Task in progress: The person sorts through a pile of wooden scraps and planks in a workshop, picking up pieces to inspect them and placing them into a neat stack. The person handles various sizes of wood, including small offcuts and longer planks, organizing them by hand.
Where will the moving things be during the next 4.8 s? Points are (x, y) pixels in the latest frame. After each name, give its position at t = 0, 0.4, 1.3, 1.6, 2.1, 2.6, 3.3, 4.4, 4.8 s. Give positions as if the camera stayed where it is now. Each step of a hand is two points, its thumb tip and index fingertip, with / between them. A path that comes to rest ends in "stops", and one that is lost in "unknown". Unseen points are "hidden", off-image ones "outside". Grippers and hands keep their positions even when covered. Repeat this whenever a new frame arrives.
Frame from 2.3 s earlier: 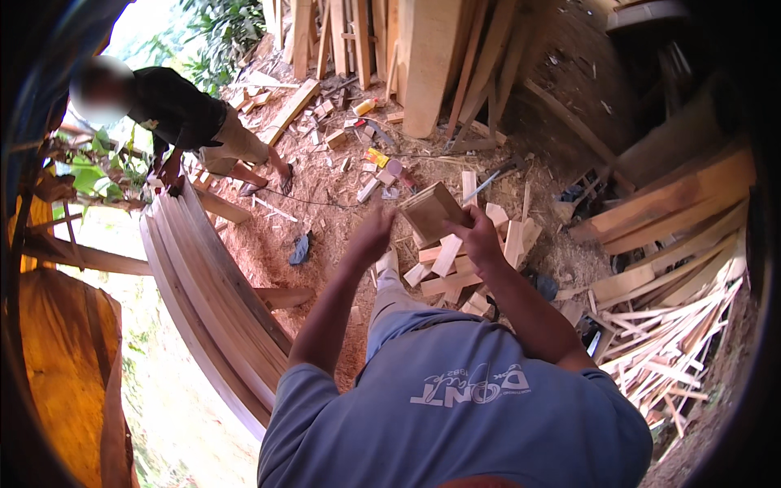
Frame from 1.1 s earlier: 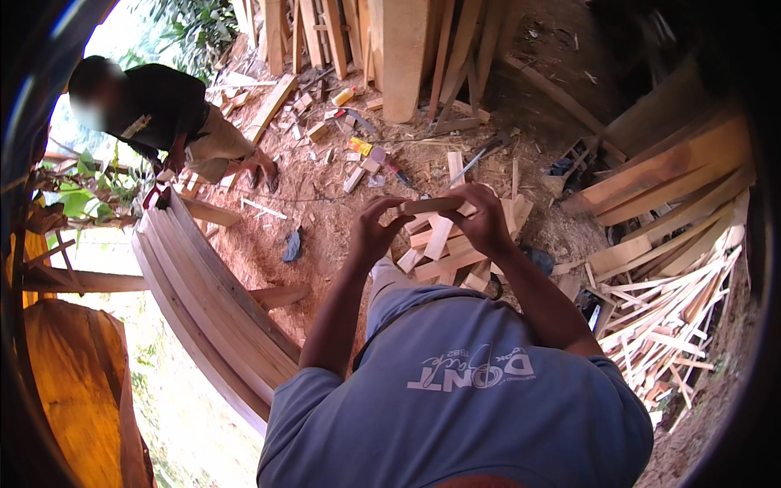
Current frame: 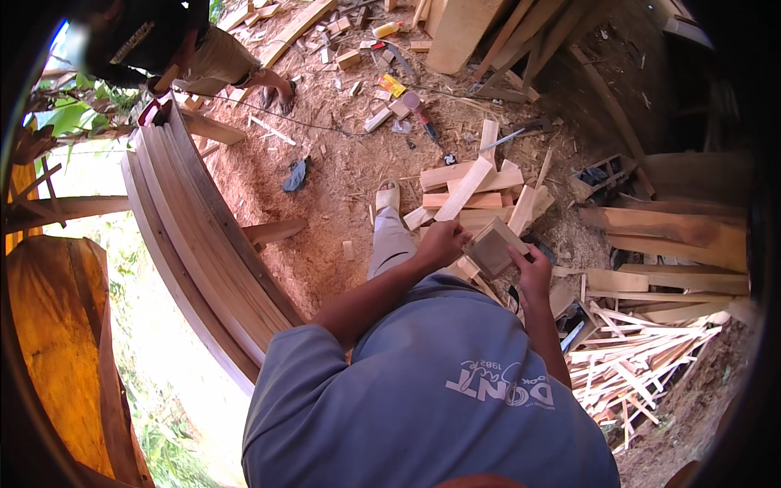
square wooden block: (495, 249) (577, 232) (487, 207) (497, 206) (491, 203) (484, 230) (493, 237) (364, 250) (391, 242)
left hand: (468, 236)/(462, 239) (333, 224)/(328, 230) (471, 173)/(475, 198) (484, 165)/(491, 184) (474, 157)/(484, 183) (476, 200)/(477, 177) (490, 209)/(498, 186) (372, 224)/(374, 240) (395, 214)/(397, 226)
right hand: (511, 249)/(513, 246) (592, 241)/(589, 245) (481, 223)/(487, 218) (483, 214)/(484, 203) (477, 207)/(475, 200) (480, 229)/(478, 223) (483, 244)/(483, 229) (484, 311)/(484, 300) (478, 290)/(478, 287)

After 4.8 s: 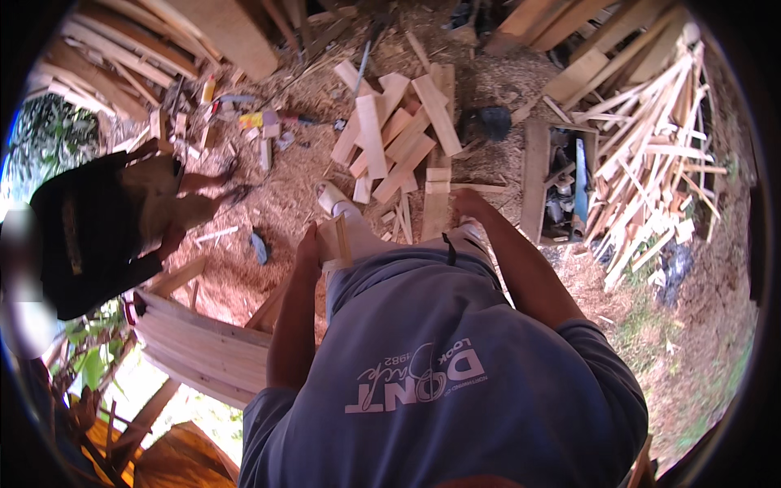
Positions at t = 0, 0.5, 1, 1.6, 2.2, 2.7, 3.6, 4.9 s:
square wooden block: (334, 242) (383, 184) (368, 182) (380, 182) (414, 112) outside hidden (534, 208)
left hand: (313, 221)/(329, 225) (365, 158)/(382, 170) (342, 151)/(372, 155) (338, 143)/(366, 167) (372, 131)/(367, 101) unknown
right hand: (449, 205)/(448, 201) (384, 207)/(399, 198) (360, 221)/(384, 219) (373, 203)/(384, 207) (442, 100)/(418, 140) unknown

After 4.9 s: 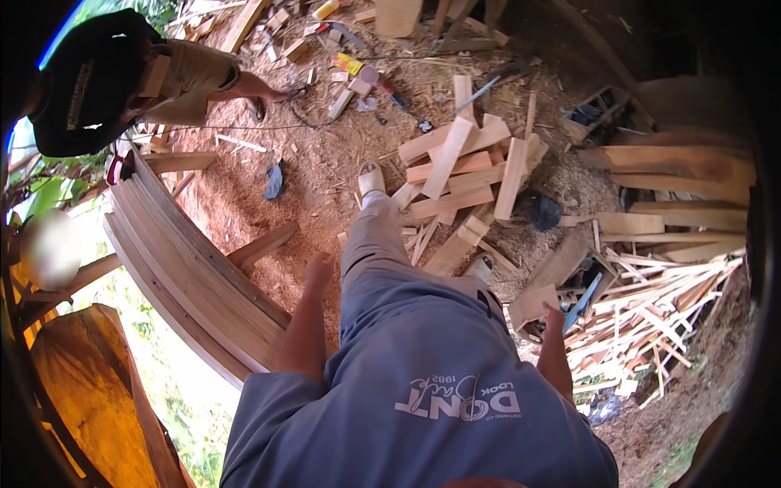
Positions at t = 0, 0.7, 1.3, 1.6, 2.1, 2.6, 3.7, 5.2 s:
square wooden block: (535, 306) (447, 191) (420, 73) (408, 70) stops
left hand: (331, 256)/(328, 256) (355, 233)/(349, 230) (338, 223)/(331, 216) (330, 221)/(325, 213) (322, 221)/(317, 213) (326, 218)/(320, 211) (353, 203)/(344, 201) (447, 181)/(438, 172)
right hand: (542, 304)/(545, 308) (453, 194)/(455, 193) (419, 80)/(425, 73) (385, 102)/(390, 98) (369, 96)/(378, 87) (370, 109)/(384, 97) (516, 308)/(513, 312) (395, 331)/(390, 330)

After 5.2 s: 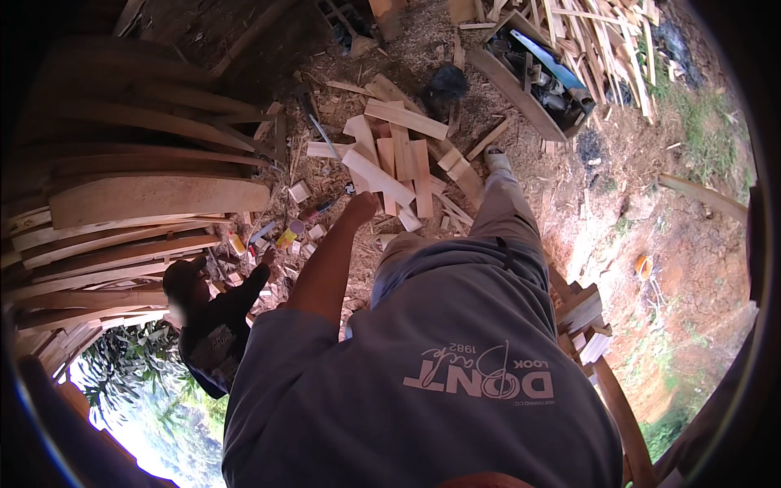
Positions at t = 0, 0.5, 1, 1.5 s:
left hand: (377, 202)/(370, 206) (385, 257)/(383, 270) (457, 213)/(446, 223) (439, 128)/(436, 137)
right hand: (514, 278)/(513, 281) (597, 180)/(593, 181) (610, 163)/(607, 167) (620, 170)/(617, 176)

